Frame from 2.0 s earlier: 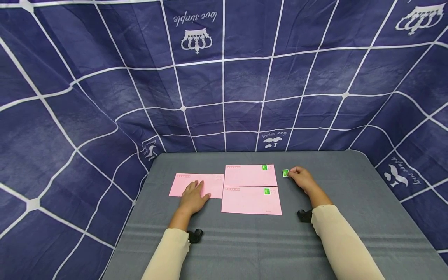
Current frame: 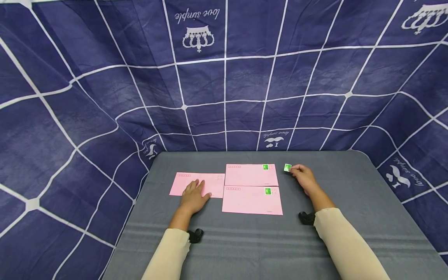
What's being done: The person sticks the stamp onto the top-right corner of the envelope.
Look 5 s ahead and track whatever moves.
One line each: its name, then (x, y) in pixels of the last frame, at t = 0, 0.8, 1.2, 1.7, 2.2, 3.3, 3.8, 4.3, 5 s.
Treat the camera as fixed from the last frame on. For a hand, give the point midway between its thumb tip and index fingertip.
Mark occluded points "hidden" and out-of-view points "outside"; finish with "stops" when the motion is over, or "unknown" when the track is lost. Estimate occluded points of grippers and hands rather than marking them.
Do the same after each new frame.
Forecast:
green postage stamp: (288, 167) (278, 163) (272, 163) (264, 164) (256, 166) (248, 167) (244, 168) (241, 169) (235, 172)
right hand: (290, 171) (281, 166) (274, 167) (266, 168) (258, 169) (248, 167) (243, 169) (241, 169) (236, 173)

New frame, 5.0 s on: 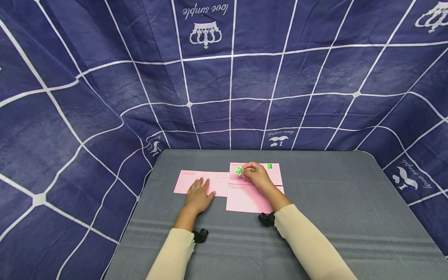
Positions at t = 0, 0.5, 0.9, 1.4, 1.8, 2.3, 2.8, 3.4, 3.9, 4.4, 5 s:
green postage stamp: (239, 170) (235, 171) (233, 172) (230, 174) (226, 174) (224, 174) (222, 174) stops
right hand: (240, 172) (237, 172) (234, 173) (231, 175) (228, 175) (225, 175) (224, 175) stops

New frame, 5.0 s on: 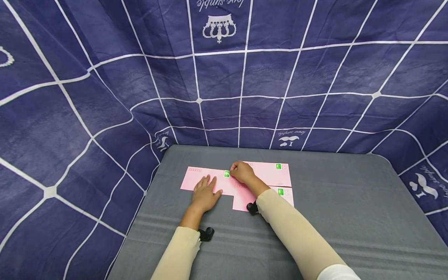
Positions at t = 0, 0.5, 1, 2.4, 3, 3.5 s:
right hand: (229, 174) (229, 174) (229, 174) (234, 167) (241, 166) (249, 166)

